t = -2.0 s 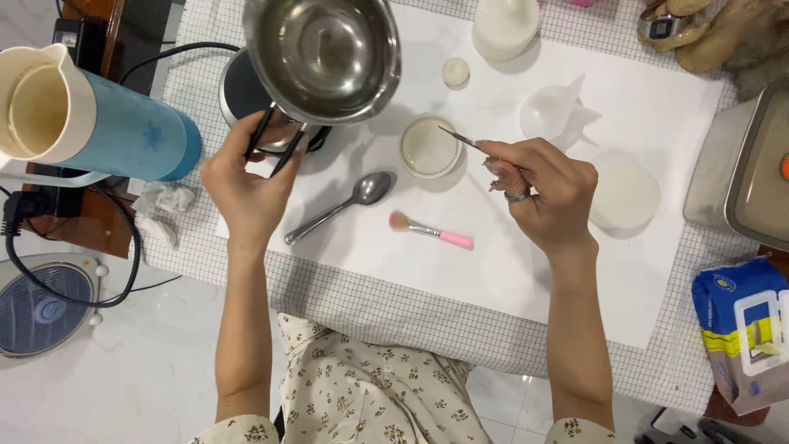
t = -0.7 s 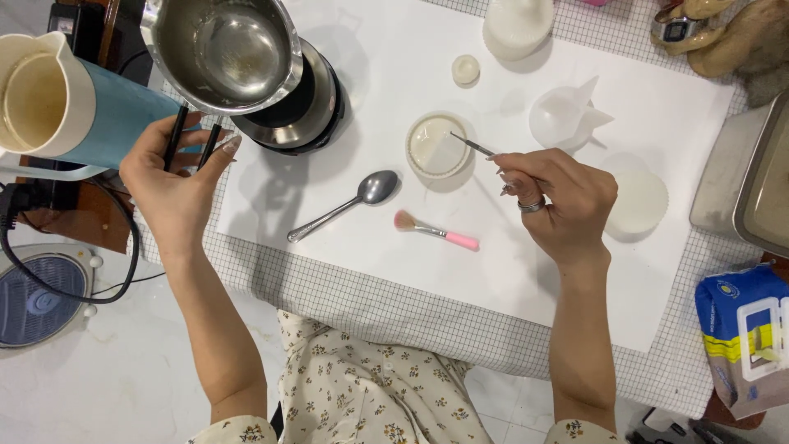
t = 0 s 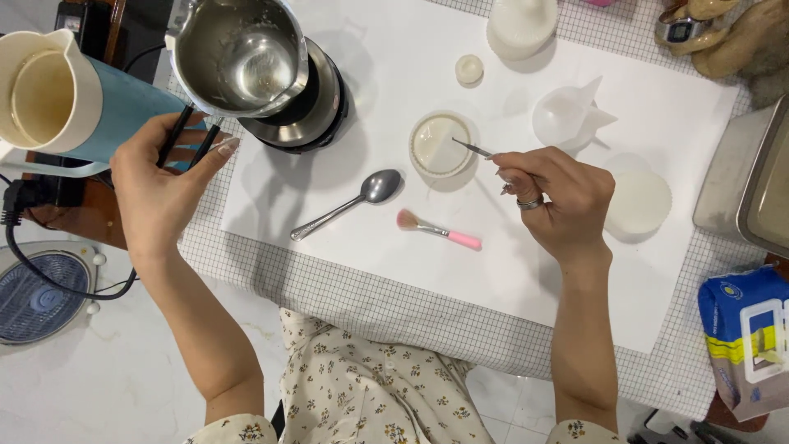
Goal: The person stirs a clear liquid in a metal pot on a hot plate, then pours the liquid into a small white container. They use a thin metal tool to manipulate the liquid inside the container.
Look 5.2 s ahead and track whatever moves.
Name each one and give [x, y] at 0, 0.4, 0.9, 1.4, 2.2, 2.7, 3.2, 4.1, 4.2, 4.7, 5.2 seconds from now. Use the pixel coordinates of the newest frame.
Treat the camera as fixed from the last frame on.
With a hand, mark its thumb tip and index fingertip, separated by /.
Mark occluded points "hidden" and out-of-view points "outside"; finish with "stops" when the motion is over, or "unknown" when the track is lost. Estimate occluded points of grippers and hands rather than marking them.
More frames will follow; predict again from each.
thin metal dotting tool: [482, 152] [479, 146] [486, 147] [456, 164] [488, 142] [490, 143] [489, 148] [478, 162] [477, 165] [473, 170] [519, 157]
left hand: [230, 142]/[202, 120] [179, 132]/[108, 121] [278, 237]/[275, 234] [275, 239]/[276, 234] [271, 237]/[271, 233] [272, 238]/[271, 233] [270, 236]/[271, 232] [339, 232]/[317, 209] [383, 223]/[355, 181] [453, 182]/[419, 95] [456, 182]/[426, 97]
right hand: [515, 164]/[502, 162] [519, 160]/[502, 160] [521, 169]/[510, 161] [494, 180]/[484, 175] [521, 161]/[513, 161] [522, 161]/[514, 161] [522, 161]/[514, 161] [507, 171]/[501, 174] [502, 174]/[499, 178] [490, 180]/[492, 186] [568, 168]/[547, 168]

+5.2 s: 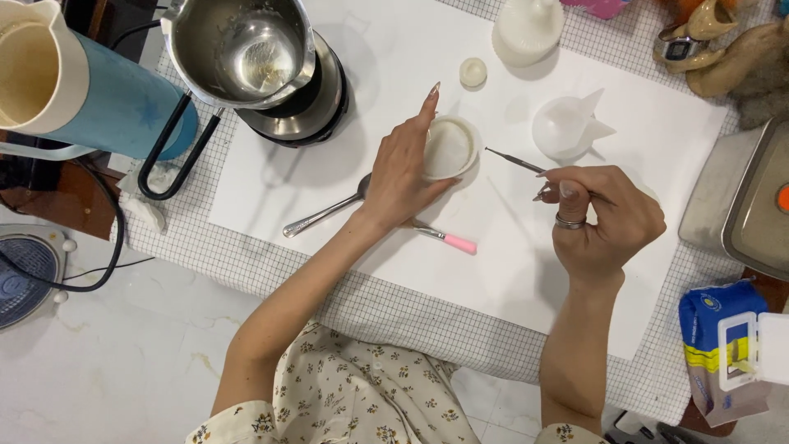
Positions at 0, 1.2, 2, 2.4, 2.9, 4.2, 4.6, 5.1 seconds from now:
thin metal dotting tool: [525, 164] [515, 165] [493, 180] [534, 190] [545, 182] [558, 184] stops
small round white container: [449, 148] [455, 165] [456, 166] [425, 127] [414, 112] [404, 113] stops
left hand: [455, 184]/[431, 97] [456, 193]/[460, 117] [469, 193]/[459, 110] [438, 155]/[421, 75] [430, 139]/[407, 67] [473, 162]/[425, 85] [463, 157]/[415, 81] [449, 159]/[405, 85]
right hand: [575, 179]/[552, 176] [562, 180]/[537, 178] [518, 193]/[511, 196] [596, 216]/[558, 207] [617, 204]/[577, 197] [641, 205]/[591, 200] stops

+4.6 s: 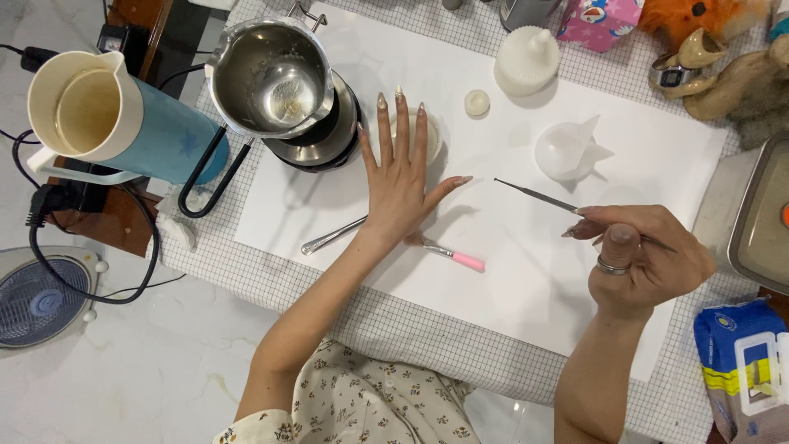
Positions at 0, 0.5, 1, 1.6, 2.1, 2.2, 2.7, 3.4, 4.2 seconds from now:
thin metal dotting tool: [555, 201] [552, 201] [553, 201] [554, 203] [563, 202] [562, 203] [556, 205] [487, 263] [465, 254]
left hand: [468, 179]/[422, 111] [455, 180]/[413, 115] [441, 175]/[410, 115] [445, 176]/[428, 119] [378, 177]/[429, 138] [366, 174]/[438, 149] [389, 188]/[431, 173] [373, 188]/[424, 151] [375, 183]/[410, 143]
right hand: [627, 218]/[588, 213] [623, 218]/[586, 214] [626, 217]/[588, 213] [626, 217]/[586, 216] [638, 222]/[597, 212] [639, 222]/[600, 212] [641, 234]/[606, 217] [545, 358]/[527, 307] [493, 302]/[482, 268]

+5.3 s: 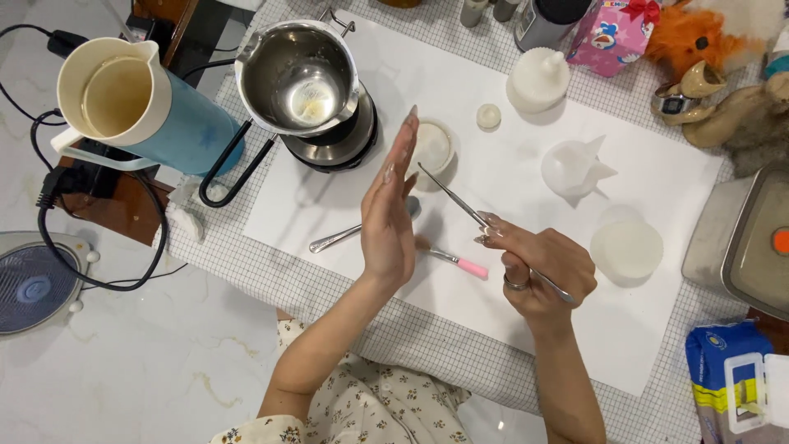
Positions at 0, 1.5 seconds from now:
thin metal dotting tool: [481, 222] [560, 231]
left hand: [392, 168]/[411, 126] [416, 130]/[422, 128]
right hand: [508, 255]/[496, 236] [592, 281]/[579, 250]

